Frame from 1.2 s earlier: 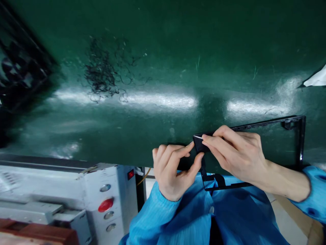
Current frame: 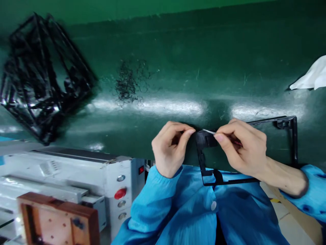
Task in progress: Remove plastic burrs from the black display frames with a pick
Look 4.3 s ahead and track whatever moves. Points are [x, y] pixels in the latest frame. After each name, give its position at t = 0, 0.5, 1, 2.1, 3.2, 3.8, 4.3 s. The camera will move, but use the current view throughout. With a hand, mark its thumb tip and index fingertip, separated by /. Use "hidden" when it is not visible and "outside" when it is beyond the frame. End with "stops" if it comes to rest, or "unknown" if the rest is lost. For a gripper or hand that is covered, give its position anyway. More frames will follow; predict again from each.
thin white pick: [211, 133] [205, 141] [205, 134] [200, 137] [201, 144] [202, 145] hidden
left hand: [191, 128]/[192, 133] [185, 131]/[185, 137] [199, 175]/[195, 185] [204, 170]/[201, 182] [204, 169]/[202, 183] [217, 184]/[196, 143] [217, 184]/[198, 143]
right hand: [218, 133]/[218, 141] [212, 140]/[215, 147] [213, 134]/[210, 137] [207, 138]/[204, 138] [208, 144]/[205, 145] [208, 144]/[206, 145] unknown

